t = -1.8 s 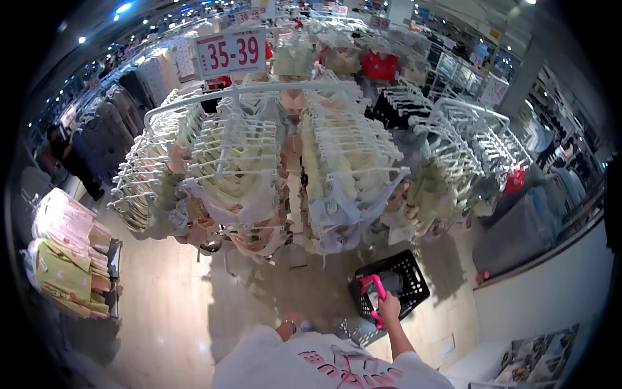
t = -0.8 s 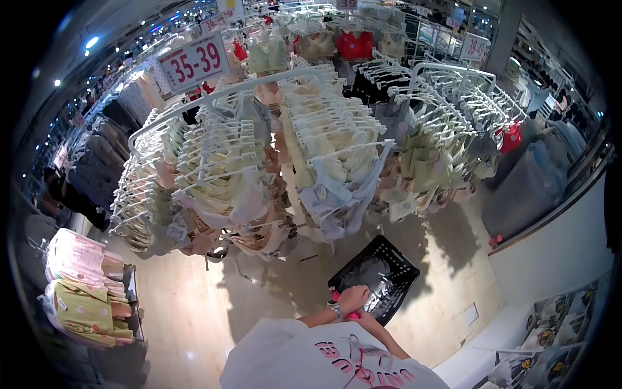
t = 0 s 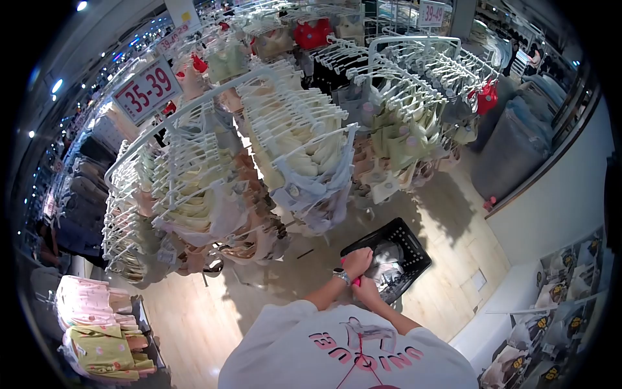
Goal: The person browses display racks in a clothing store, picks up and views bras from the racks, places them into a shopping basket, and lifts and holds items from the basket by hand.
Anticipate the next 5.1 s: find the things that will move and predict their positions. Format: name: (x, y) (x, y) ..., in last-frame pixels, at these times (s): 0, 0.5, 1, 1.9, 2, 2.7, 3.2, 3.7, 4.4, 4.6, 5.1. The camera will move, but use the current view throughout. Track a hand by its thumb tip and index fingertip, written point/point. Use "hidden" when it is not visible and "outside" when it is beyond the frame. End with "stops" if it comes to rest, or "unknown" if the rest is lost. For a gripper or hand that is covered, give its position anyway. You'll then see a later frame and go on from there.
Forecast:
black shopping basket with pink handle: (388, 260) (399, 261) (382, 262) (366, 286) (368, 291) (376, 348) (391, 365) (396, 367) (401, 373) (405, 379) (400, 385)
left hand: (372, 253)/(368, 255) (378, 251)/(372, 252) (364, 273)/(356, 274) (364, 302)/(357, 306) (365, 305)/(358, 310) (394, 328)/(392, 332) (405, 328)/(402, 330) (391, 303)/(390, 304) (387, 313)/(384, 313) (394, 337)/(391, 334) (461, 383)/(459, 382)
right hand: (354, 284)/(358, 281) (356, 273)/(359, 273) (346, 296)/(349, 295) (365, 329)/(361, 321) (369, 330)/(366, 323) (394, 322)/(395, 321) (404, 325)/(401, 321) (401, 307)/(392, 308) (369, 309)/(360, 322) (360, 312)/(352, 323) (361, 325)/(349, 334)

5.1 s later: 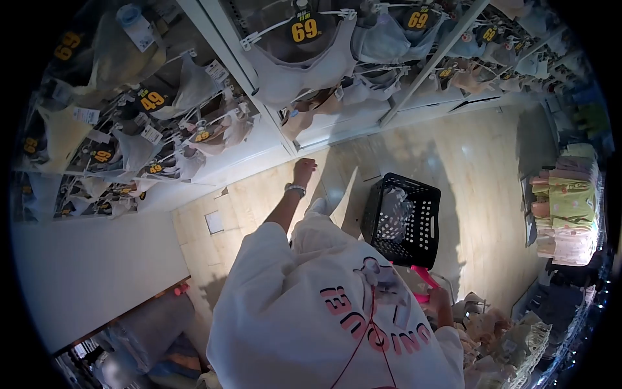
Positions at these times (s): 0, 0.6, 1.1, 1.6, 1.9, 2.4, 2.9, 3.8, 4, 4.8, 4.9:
black shopping basket with pink handle: (402, 221) (401, 214) (406, 206) stops
beige seamless bra: (311, 114) (306, 115) (325, 126) (318, 135) (321, 130) (316, 124) (316, 124) (323, 126) (326, 129) (328, 114) (328, 114)
left hand: (314, 160)/(315, 162) (304, 129)/(296, 122) (313, 127)/(316, 128) (305, 135)/(305, 135) (293, 146)/(283, 146) (302, 134)/(304, 134) (292, 139)/(290, 139) (286, 148)/(284, 154) (284, 151)/(282, 153) (340, 139)/(333, 137) (346, 139)/(333, 135)
right hand: (420, 304)/(430, 296) (404, 289)/(412, 284) (380, 213)/(384, 215) (335, 143)/(329, 143) (330, 140)/(327, 140) (329, 139)/(326, 138) (352, 128)/(349, 126) (365, 132)/(364, 131) (369, 134)/(366, 132) (345, 141)/(344, 138) (340, 144)/(339, 140)

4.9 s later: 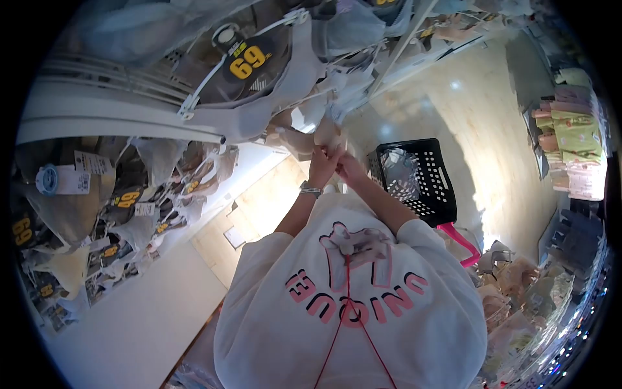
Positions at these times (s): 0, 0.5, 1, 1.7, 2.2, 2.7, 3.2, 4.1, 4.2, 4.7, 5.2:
black shopping basket with pink handle: (416, 181) (416, 181) (416, 181) (416, 187) (412, 177) (410, 159) (406, 161) (411, 160) (414, 157) (432, 140) (443, 130)
beige seamless bra: (311, 136) (313, 130) (297, 113) stops
left hand: (338, 149)/(324, 146) (336, 155)/(326, 160) (332, 158)/(330, 160) (337, 186)/(335, 188) (387, 216)/(386, 214) (405, 242)/(422, 229) (414, 251)/(429, 234) (419, 224)/(423, 220) (420, 213)/(422, 210) (431, 175)/(434, 171) (443, 151)/(444, 147)
right hand: (334, 156)/(332, 151) (332, 164)/(336, 165) (401, 169)/(398, 164) (453, 264)/(455, 259) (441, 251)/(440, 248) (448, 231)/(447, 228) (451, 228)/(454, 225) outside outside outside (537, 262)/(539, 258)

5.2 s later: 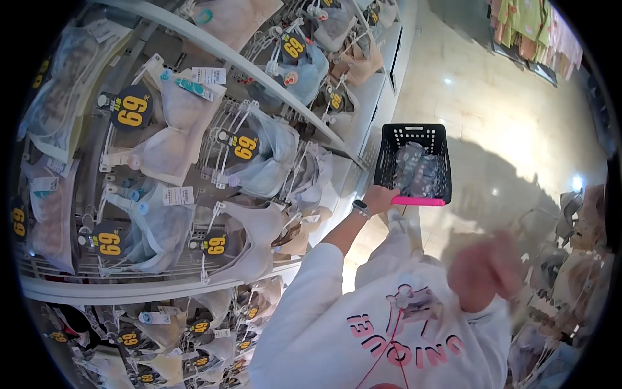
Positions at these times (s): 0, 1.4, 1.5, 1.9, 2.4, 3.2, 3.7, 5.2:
black shopping basket with pink handle: (414, 164) (406, 112) (406, 112) (406, 112) (406, 112) (406, 112) (429, 94) (441, 109)
light blue bra: (299, 74) (307, 69) (306, 66) (311, 65) (312, 53) (302, 43) stops
left hand: (396, 201)/(395, 196) (313, 87)/(318, 85) (313, 85)/(319, 82) (306, 85)/(312, 79) (304, 78)/(308, 75) (321, 90)/(322, 88) (400, 91)/(392, 84) (405, 81)/(398, 84)
right hand: (470, 286)/(478, 276) (389, 108)/(392, 113) (371, 92)/(372, 99) (347, 56)/(336, 61) (337, 52)/(333, 53) (350, 71)/(344, 75) (408, 112)/(416, 109) (398, 109)/(403, 111)

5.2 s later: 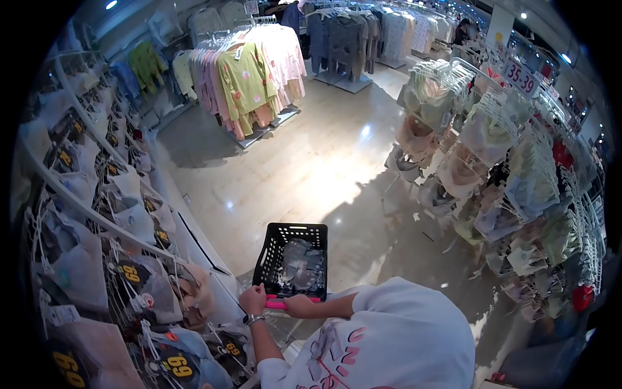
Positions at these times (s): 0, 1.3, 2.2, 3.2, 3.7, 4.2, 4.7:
black shopping basket with pink handle: (293, 261) (346, 205) (343, 192) (387, 188) (408, 187) (427, 180) (432, 182)
left hand: (261, 285)/(259, 291) (305, 193)/(301, 194) (324, 173)/(321, 175) (370, 171)/(366, 173) (393, 168)/(390, 170) (422, 172)/(419, 173) (402, 120)/(404, 123)
right hand: (286, 309)/(289, 305) (301, 224)/(305, 224) (307, 199)/(312, 201) (354, 195)/(358, 197) (375, 191)/(378, 193) (400, 190)/(402, 193) (423, 187)/(422, 190)

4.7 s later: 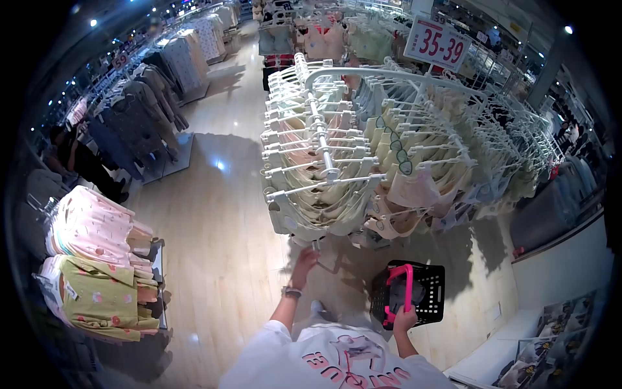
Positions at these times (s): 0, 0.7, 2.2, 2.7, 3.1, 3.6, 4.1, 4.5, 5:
black shopping basket with pink handle: (410, 295) (422, 294) (433, 288) stops
pale green bra: (317, 219) (320, 224) (331, 223) (330, 225) (330, 221) (328, 222) (329, 225) (328, 222) (329, 219)
left hand: (315, 255)/(315, 247) (297, 241)/(305, 231) (305, 242)/(310, 235) (308, 247)/(312, 240) (311, 243)/(312, 236) (311, 245)/(312, 235) (312, 247)/(313, 237) (312, 236)/(311, 232) (313, 229)/(311, 228)
right hand: (404, 305)/(406, 309) (418, 285)/(424, 287) (360, 239)/(355, 239) (363, 238)/(354, 234) (354, 232)/(350, 230) (350, 228)/(345, 226) (349, 229)/(346, 228) (349, 235)/(345, 232) (348, 227)/(345, 227)

